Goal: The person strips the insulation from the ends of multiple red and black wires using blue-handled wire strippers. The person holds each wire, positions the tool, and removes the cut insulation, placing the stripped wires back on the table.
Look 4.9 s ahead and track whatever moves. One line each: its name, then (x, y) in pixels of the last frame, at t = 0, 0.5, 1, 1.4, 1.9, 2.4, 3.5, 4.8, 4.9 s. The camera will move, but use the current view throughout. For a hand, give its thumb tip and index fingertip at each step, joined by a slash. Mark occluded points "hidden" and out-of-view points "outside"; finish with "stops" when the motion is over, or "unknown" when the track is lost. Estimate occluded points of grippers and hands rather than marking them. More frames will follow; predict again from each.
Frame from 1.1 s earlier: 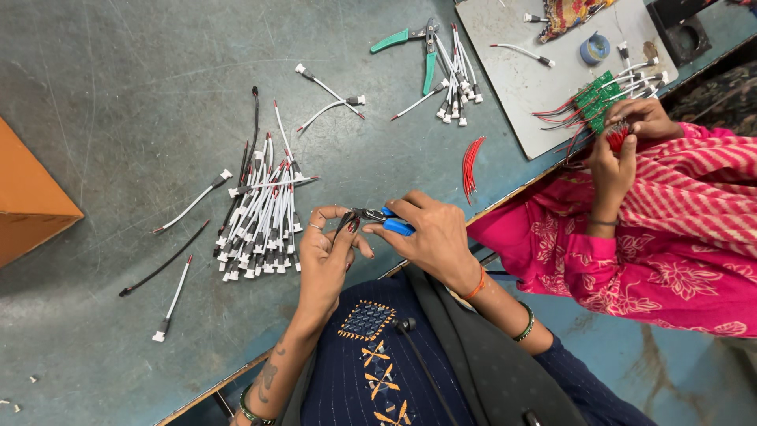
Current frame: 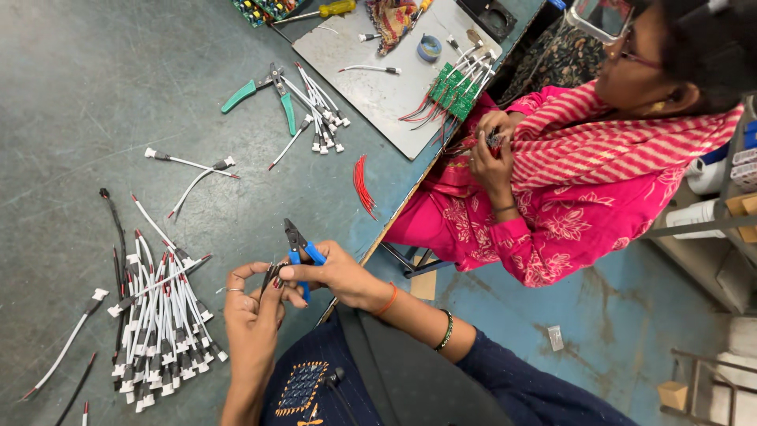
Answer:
blue-handled wire strippers: (299, 248) (313, 247) (320, 240) (320, 238) (404, 151) (400, 143) (418, 179) (282, 284) (283, 283)
bunch of short black wires: (271, 277) (278, 279) (284, 270) (283, 271) (251, 282) (246, 281) (244, 294) (259, 315) (263, 316)
small bunch of black wires: hidden hidden hidden hidden (382, 179) (393, 180) (395, 169) stops
left hand: (279, 280)/(268, 266) (290, 277)/(285, 262) (294, 269)/(297, 249) (292, 269)/(302, 248) (259, 278)/(272, 269) (255, 280)/(268, 271) (245, 291)/(265, 282) (261, 315)/(266, 311) (263, 317)/(268, 312)
right hand: (286, 274)/(280, 277) (297, 267)/(294, 270) (303, 260)/(298, 259) (301, 260)/(297, 260) (380, 159)/(385, 162) (384, 152)/(391, 155) (402, 173)/(401, 172) (269, 307)/(267, 305) (270, 306)/(270, 306)

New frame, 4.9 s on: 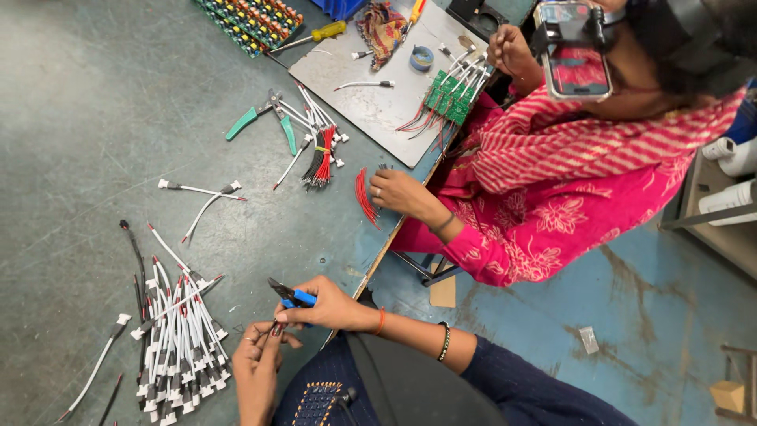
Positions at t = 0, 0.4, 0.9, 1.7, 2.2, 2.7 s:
blue-handled wire strippers: (292, 296) (294, 295) (292, 291) (304, 282) (301, 288) (298, 294)
right hand: (281, 318)/(281, 319) (283, 316)/(283, 311) (279, 312)/(279, 309) (290, 302)/(290, 299) (283, 312)/(279, 311) (280, 319)/(277, 316)

